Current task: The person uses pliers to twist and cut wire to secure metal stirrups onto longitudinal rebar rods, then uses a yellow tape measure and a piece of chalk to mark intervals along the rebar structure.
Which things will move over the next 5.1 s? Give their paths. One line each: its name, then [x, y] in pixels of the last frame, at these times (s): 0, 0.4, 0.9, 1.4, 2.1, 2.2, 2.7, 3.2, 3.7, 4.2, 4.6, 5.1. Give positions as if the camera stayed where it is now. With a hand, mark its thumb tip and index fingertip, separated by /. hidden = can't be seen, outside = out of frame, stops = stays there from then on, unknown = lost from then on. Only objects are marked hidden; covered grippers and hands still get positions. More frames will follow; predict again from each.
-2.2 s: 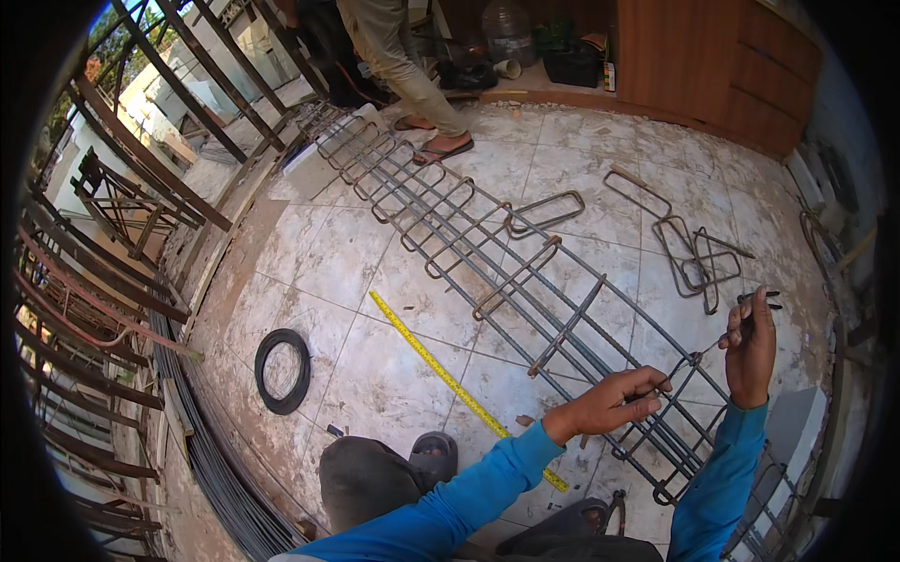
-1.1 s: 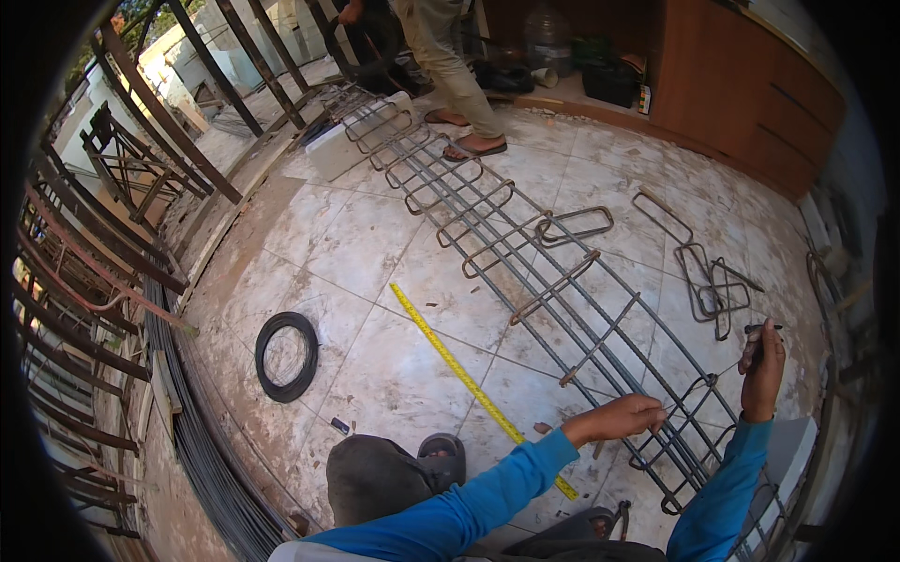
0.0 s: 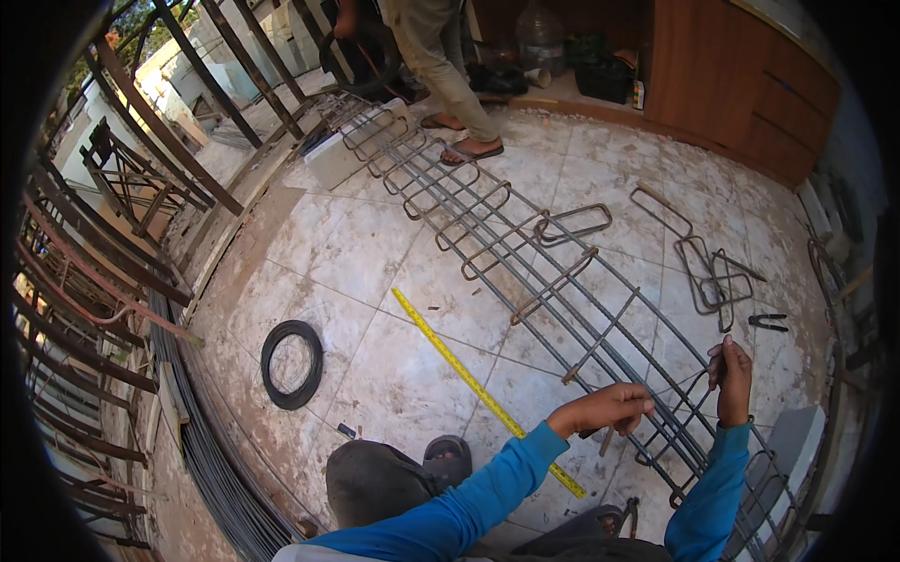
small bundle of black tie wire: hidden hidden [608, 444] [603, 416] [534, 439] [546, 449] [516, 381] [642, 421] [584, 450] [600, 427] [627, 421] [631, 418]
left hand: [652, 401]/[648, 416] [654, 388]/[649, 399] [637, 266]/[636, 257] [520, 154]/[498, 130] [307, 300]/[290, 300] [299, 287]/[288, 293] [622, 254]/[630, 286] [709, 334]/[717, 343] [664, 399]/[663, 403] [674, 381]/[672, 384] [691, 370]/[688, 372] [680, 379]/[678, 377]
right hand: [732, 335]/[714, 355] [742, 341]/[725, 359] [761, 341]/[740, 362] [735, 325]/[712, 357] [634, 331]/[625, 367] [632, 322]/[620, 358] [686, 252]/[661, 286] [748, 277]/[729, 307] [727, 350]/[726, 356] [714, 359]/[705, 367] [697, 347]/[697, 366] [696, 351]/[695, 354]

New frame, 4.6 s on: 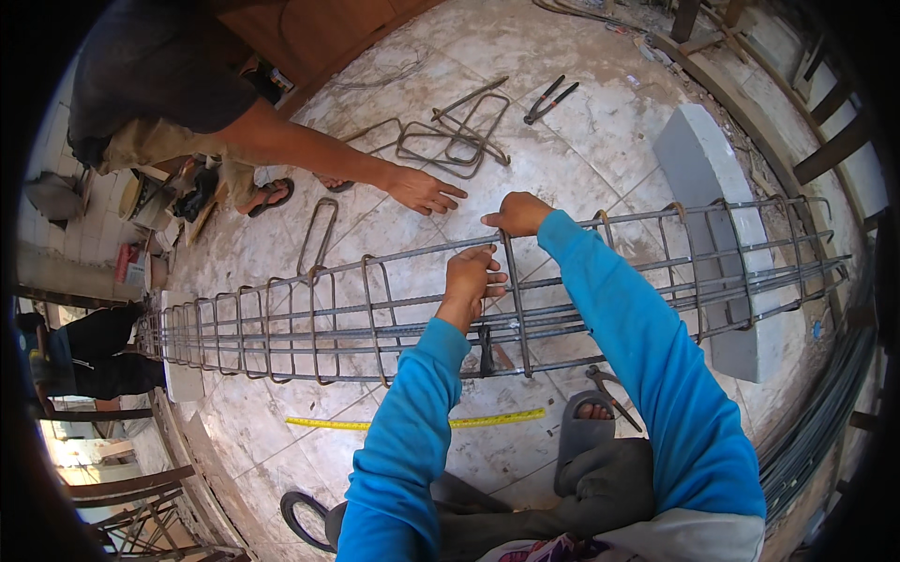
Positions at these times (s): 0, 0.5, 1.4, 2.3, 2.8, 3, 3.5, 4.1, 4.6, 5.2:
left hand: [491, 252]/[497, 250] [488, 273]/[491, 266] [498, 220]/[507, 234] [493, 215]/[507, 245] [499, 223]/[506, 242] [501, 221]/[502, 245] [500, 219]/[499, 241] [500, 220]/[499, 240] [499, 221]/[501, 243] [500, 243]/[486, 260]
right hand: [481, 222]/[509, 228] [485, 226]/[490, 226] [504, 207]/[505, 210] [512, 205]/[513, 203] [531, 243]/[529, 236] [525, 257]/[522, 251] [517, 265]/[518, 257] [520, 261]/[518, 253] [516, 248]/[519, 242] [513, 221]/[517, 214]

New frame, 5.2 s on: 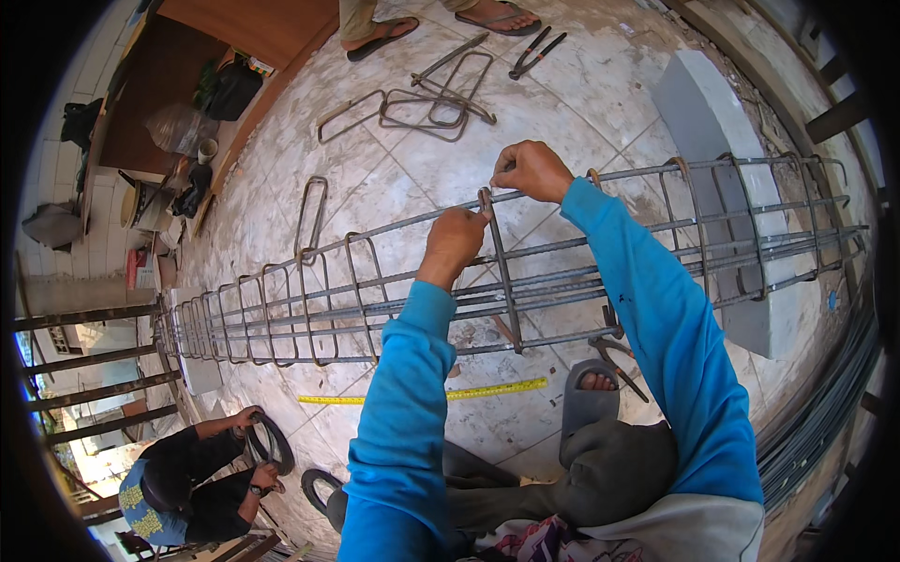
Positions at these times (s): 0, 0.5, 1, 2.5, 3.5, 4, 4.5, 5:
long pliers with orange-banded handles: [617, 361] [617, 361] [617, 361] [617, 361] [627, 362] [647, 364] [589, 182] [522, 125]
left hand: [485, 209]/[474, 227] [471, 174]/[469, 175] [478, 165]/[476, 165] [535, 206]/[513, 190] [501, 191]/[487, 192] [498, 200]/[487, 193] [500, 199]/[487, 193] [505, 200]/[476, 176]
right hand: [499, 183]/[504, 176] [492, 187]/[496, 182] [485, 196]/[493, 188] [503, 170]/[525, 172] [634, 394]/[654, 369] [646, 398]/[652, 386] [631, 209]/[615, 187] [537, 90]/[500, 101]

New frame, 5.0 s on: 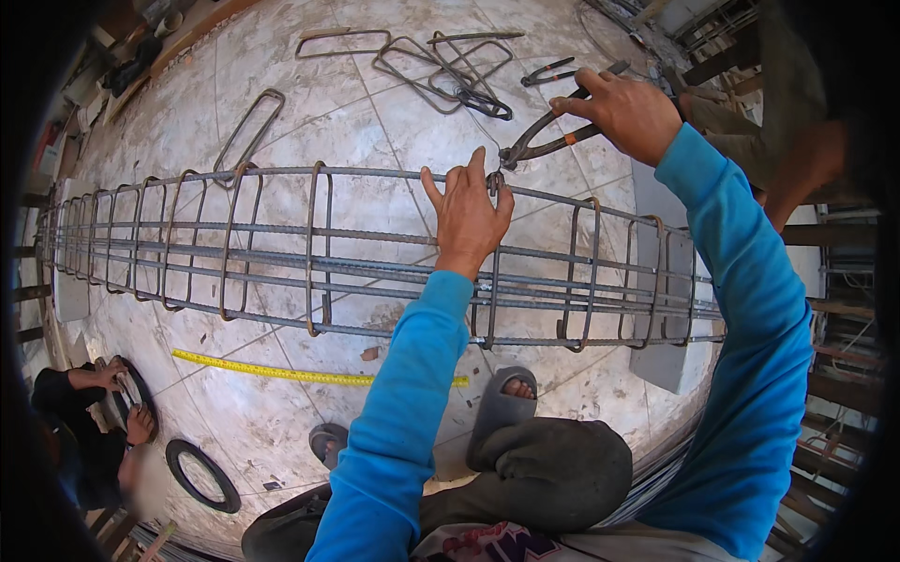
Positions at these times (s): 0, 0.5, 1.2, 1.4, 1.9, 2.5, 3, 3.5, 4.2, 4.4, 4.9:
small bundle of black tie wire: [485, 104] [485, 104] [505, 104] [503, 99] [509, 146] stops
long pliers with orange-banded handles: [554, 129] [544, 118] [550, 121] [549, 126] [555, 139] [558, 132] [530, 136] [532, 160] [536, 100] [502, 104] [507, 103]
left hand: [507, 189]/[485, 155] [509, 191]/[494, 141] [511, 190]/[498, 140] [511, 188]/[490, 143] [509, 184]/[492, 180] [510, 186]/[493, 183] [509, 188]/[491, 184] [522, 200]/[485, 171] [539, 133]/[526, 130] [528, 123]/[517, 121] [538, 118]/[526, 115]
right hand: [599, 112]/[561, 102] [587, 96]/[551, 86] [584, 91]/[580, 80] [588, 107]/[591, 94] [588, 123]/[576, 111] [600, 117]/[566, 101] [554, 105]/[541, 95] [557, 156]/[555, 146] [548, 105]/[542, 47] [529, 60]/[579, 44] [507, 53]/[507, 61]

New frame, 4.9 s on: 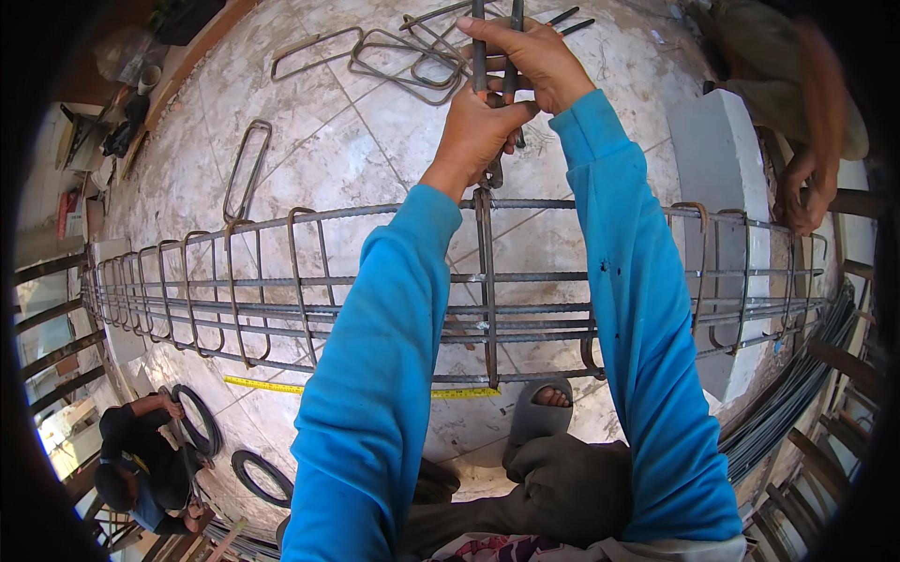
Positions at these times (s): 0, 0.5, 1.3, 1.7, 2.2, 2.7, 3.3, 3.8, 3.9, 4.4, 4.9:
long pliers with orange-banded handles: [495, 87] [498, 85] [471, 132] [493, 166] [485, 106] [477, 86] [502, 90] [487, 89] [496, 89] [472, 85] [495, 106]
left hand: [531, 103]/[515, 101] [519, 90]/[521, 108] [492, 223]/[451, 207] [505, 229]/[465, 216] [500, 156]/[455, 143] [529, 116]/[511, 109] [529, 121]/[523, 104] [513, 128]/[502, 113] [516, 117]/[510, 105] [500, 153]/[493, 133] [364, 76]/[342, 30]
right hand: [466, 32]/[480, 36] [518, 5]/outside [438, 73]/[439, 87] [460, 135]/[462, 144] [462, 40]/[469, 58] [433, 7]/[431, 19] [482, 27]/[515, 0] [464, 35]/[501, 2] [469, 26]/outside [441, 94]/[471, 57] [467, 41]/[505, 42]

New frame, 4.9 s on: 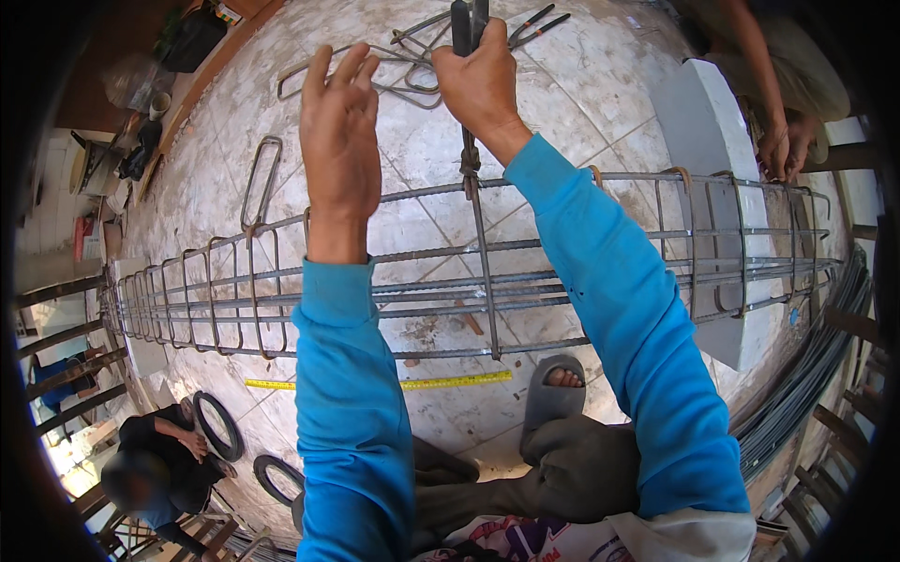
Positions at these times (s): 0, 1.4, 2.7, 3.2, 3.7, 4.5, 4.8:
long pliers with orange-banded handles: [470, 98] [455, 110] [344, 435] [450, 428] [455, 426] [466, 421] [466, 421]
yellow measuring tape strip: [408, 385] [408, 385] [408, 385] [408, 385] [408, 385] [408, 385] [382, 382]
left hand: [352, 80]/[333, 48] outside [361, 516]/[351, 501] [379, 521]/[377, 519] [402, 552]/[398, 549] [338, 406]/[326, 387] [348, 397]/[338, 384]
right hand: [438, 46]/[471, 43] [402, 85]/[414, 100] [343, 455]/[363, 446] [453, 440]/[458, 424] [462, 419]/[457, 408] [553, 357]/[575, 339] [551, 366]/[568, 340]

